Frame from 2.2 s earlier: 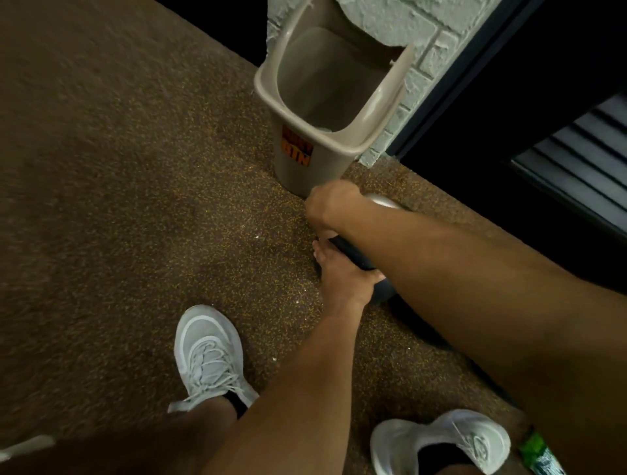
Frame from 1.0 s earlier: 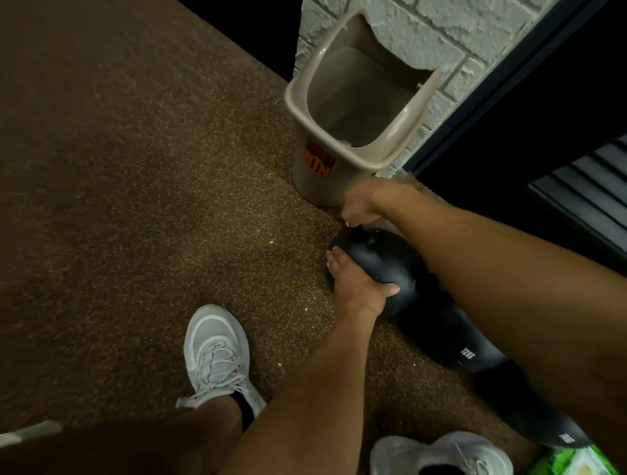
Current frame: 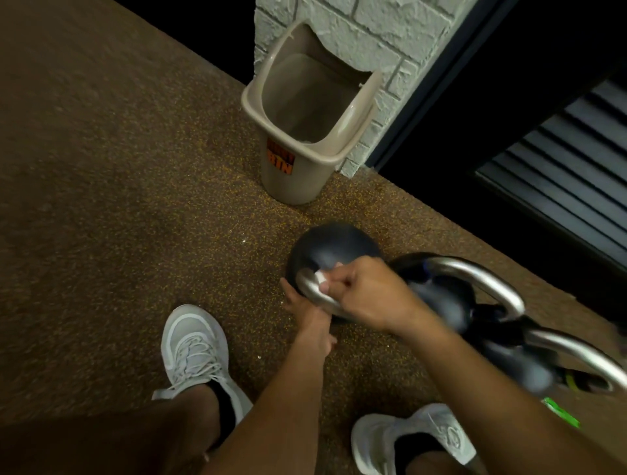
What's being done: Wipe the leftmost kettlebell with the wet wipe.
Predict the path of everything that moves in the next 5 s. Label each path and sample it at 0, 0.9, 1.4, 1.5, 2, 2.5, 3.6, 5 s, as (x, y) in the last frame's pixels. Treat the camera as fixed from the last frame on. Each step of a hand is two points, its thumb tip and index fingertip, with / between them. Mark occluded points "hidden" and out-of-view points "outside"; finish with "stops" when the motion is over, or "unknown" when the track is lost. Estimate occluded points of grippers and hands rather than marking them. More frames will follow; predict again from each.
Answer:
black kettlebell with steel handle: (333, 266) (332, 284) (331, 286) (331, 286) (330, 288) (331, 287) (333, 285) (329, 273)
white wet wipe: (321, 279) (324, 270) (302, 277) (295, 285) (362, 331) (363, 318) (364, 315) (340, 307)
left hand: (324, 267)/(291, 275) (340, 290)/(308, 280) unknown
right hand: (321, 282)/(330, 299) (350, 290)/(320, 279) (311, 281)/(299, 270) (305, 293)/(290, 278) (387, 341)/(356, 322) (385, 325)/(369, 319) (389, 324)/(354, 318) (360, 342)/(342, 299)

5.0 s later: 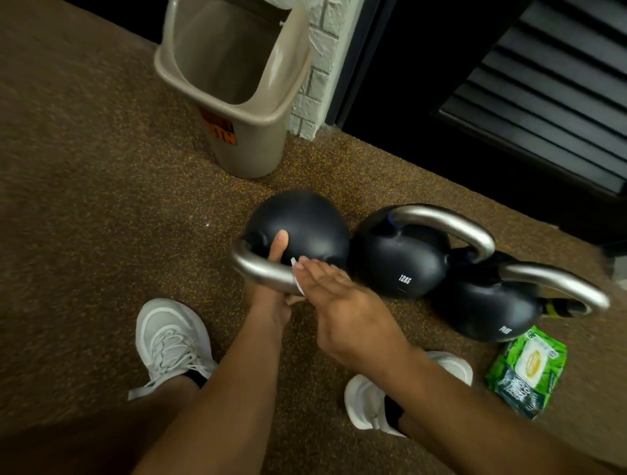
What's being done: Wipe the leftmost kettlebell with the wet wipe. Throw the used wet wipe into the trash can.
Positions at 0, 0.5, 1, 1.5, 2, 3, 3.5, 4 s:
black kettlebell with steel handle: (294, 243) (301, 223) (302, 218) (304, 222) (302, 221) (311, 225) stops
white wet wipe: (297, 275) (319, 188) hidden hidden hidden (366, 178) (339, 141) (316, 146)
left hand: (290, 234)/(282, 236) (299, 196)/(264, 235) (317, 204)/(273, 230) (308, 212)/(286, 209) (300, 244)/(269, 225) (274, 203)/(272, 180) (353, 163)/(340, 133) (278, 144)/(294, 129)
right hand: (321, 307)/(300, 266) (342, 220)/(319, 183) (333, 200)/(316, 163) (290, 189)/(282, 166) (322, 192)/(304, 153) (372, 178)/(361, 163) (347, 148)/(345, 146) (357, 119)/(349, 122)

